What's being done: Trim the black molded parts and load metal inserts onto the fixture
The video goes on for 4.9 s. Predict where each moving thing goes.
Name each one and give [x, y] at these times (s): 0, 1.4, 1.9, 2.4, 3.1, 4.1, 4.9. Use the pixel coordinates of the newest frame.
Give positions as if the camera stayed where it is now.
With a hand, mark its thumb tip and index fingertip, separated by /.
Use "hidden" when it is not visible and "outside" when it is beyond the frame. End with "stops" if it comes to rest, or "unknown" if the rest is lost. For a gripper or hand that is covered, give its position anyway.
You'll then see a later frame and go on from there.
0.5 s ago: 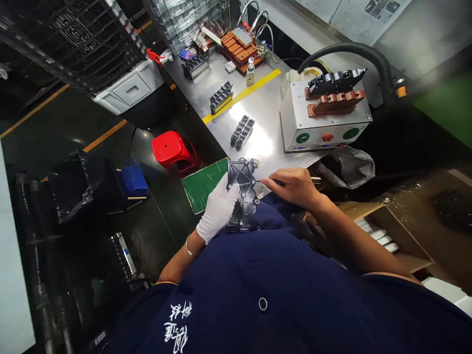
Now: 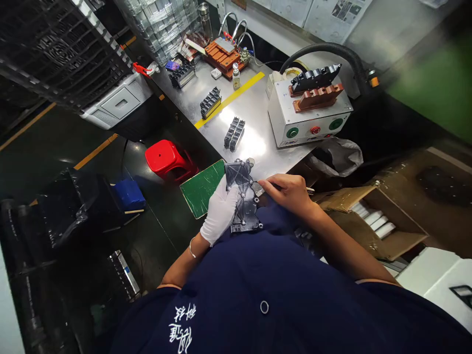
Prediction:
large black ribbed molded part: [242, 194] [389, 220] [415, 203] [413, 176] [422, 172] [400, 142] [288, 193]
narrow black molded part: hidden outside [418, 124] [338, 88] [324, 92] stops
right hand: [260, 182]/[263, 189] [399, 221]/[379, 221] [429, 204]/[405, 206] [423, 173]/[407, 181] [436, 170]/[419, 179] [413, 142]/[383, 149] [316, 187]/[295, 190]

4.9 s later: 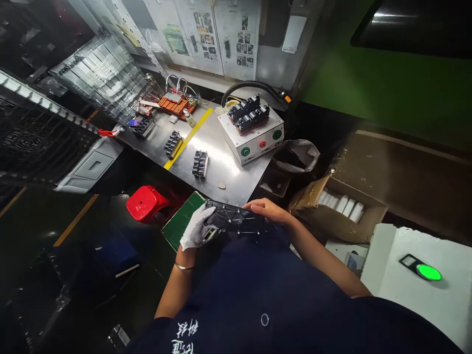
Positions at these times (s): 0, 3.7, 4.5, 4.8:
large black ribbed molded part: [235, 218] [175, 194] [165, 201] [179, 201]
slim trimming knife: hidden hidden [203, 207] [214, 198]
left hand: [217, 207]/[217, 205] [174, 191]/[172, 185] [176, 195]/[152, 197] [182, 198]/[174, 188]
right hand: [250, 208]/[243, 212] [199, 207]/[204, 195] [200, 209]/[202, 210] [212, 202]/[214, 202]

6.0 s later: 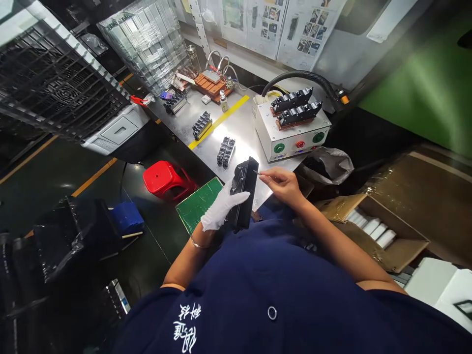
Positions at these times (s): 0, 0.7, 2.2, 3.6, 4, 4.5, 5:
large black ribbed molded part: [243, 192] [230, 223] [230, 213] [238, 206] [242, 207] [242, 208] [243, 219]
slim trimming knife: [262, 174] [268, 199] [252, 184] [282, 198] [282, 198] [283, 201] [290, 206]
left hand: [252, 192]/[251, 179] [221, 228]/[227, 224] [234, 210]/[243, 195] [239, 216]/[225, 195] [244, 220]/[233, 196] [246, 219]/[234, 202] [243, 224]/[237, 212]
right hand: [260, 175]/[258, 175] [272, 202]/[270, 202] [250, 183]/[258, 198] [255, 210]/[270, 211] [258, 214]/[275, 214] [263, 215]/[272, 216] [272, 211]/[276, 219]

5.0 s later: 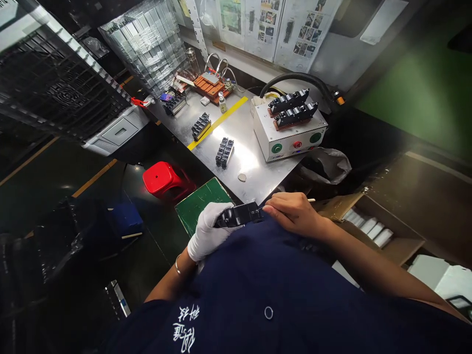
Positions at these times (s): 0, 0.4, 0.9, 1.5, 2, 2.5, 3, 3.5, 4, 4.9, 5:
large black ribbed molded part: [239, 216] [248, 228] [243, 220] [241, 219] [242, 219] [233, 184] [233, 193] [237, 194] [238, 195] [234, 201] [234, 202]
slim trimming knife: [284, 204] [271, 210] [269, 210] [268, 207] [273, 211] [268, 197] [265, 186] [274, 186] [266, 189] [259, 196] [258, 198]
left hand: [238, 222]/[233, 209] [247, 234]/[251, 220] [245, 224]/[244, 207] [242, 218]/[245, 207] [245, 220]/[246, 205] [219, 185]/[209, 175] [232, 187]/[238, 181] [238, 189]/[244, 184] [239, 189]/[246, 187] [233, 197]/[242, 195] [233, 198]/[242, 197]
right hand: [266, 209]/[271, 217] [267, 214]/[283, 222] [268, 237]/[273, 216] [257, 227]/[272, 214] [267, 224]/[280, 217] [255, 188]/[257, 194] [267, 181]/[254, 190] [269, 181]/[261, 186] [265, 190]/[264, 193] [260, 197]/[259, 200] [257, 201]/[255, 203]

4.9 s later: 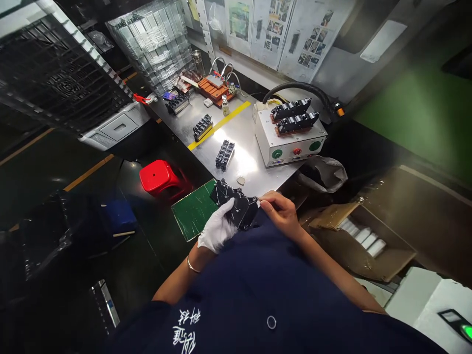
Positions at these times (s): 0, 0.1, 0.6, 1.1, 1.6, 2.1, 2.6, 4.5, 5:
large black ribbed molded part: [235, 204] [235, 205] [230, 207] [231, 207] [231, 208] [230, 210] [230, 208] [219, 220] [216, 213]
slim trimming knife: [261, 201] [260, 203] [252, 205] [256, 218] [256, 221] [253, 212] [251, 206] hidden hidden
left hand: [235, 200]/[244, 199] [234, 201]/[243, 200] [227, 203]/[236, 201] [236, 214]/[235, 208] [238, 214]/[239, 207] [234, 211]/[240, 206] [230, 208]/[241, 204] [215, 215]/[222, 219] [214, 215]/[225, 217]
right hand: [263, 201]/[261, 205] [259, 205]/[257, 208] [250, 205]/[248, 208] [264, 213]/[265, 224] [255, 237]/[270, 230] [252, 228]/[266, 224] [250, 216]/[259, 216] [223, 218]/[229, 221] [226, 205]/[222, 195]

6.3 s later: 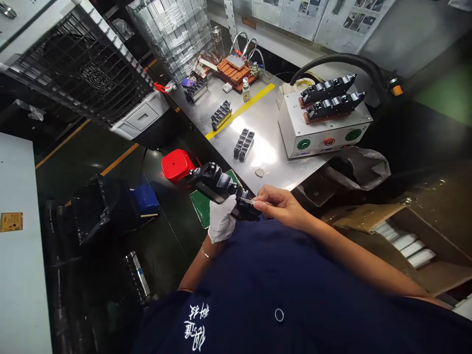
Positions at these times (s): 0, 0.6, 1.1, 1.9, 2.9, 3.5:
large black ribbed molded part: [225, 192] [230, 192] [230, 190] [237, 191] [236, 189] [241, 194]
slim trimming knife: [250, 202] [251, 189] [250, 197] [266, 185] [264, 197] [262, 185]
left hand: [237, 193]/[230, 188] [220, 177]/[235, 179] [225, 176]/[237, 180] [233, 180]/[238, 180] [235, 182]/[244, 182] [235, 185]/[241, 179]
right hand: [255, 204]/[261, 208] [258, 190]/[258, 192] [252, 197]/[256, 204] [256, 189]/[263, 198] [253, 201]/[265, 201] [261, 183]/[271, 188]

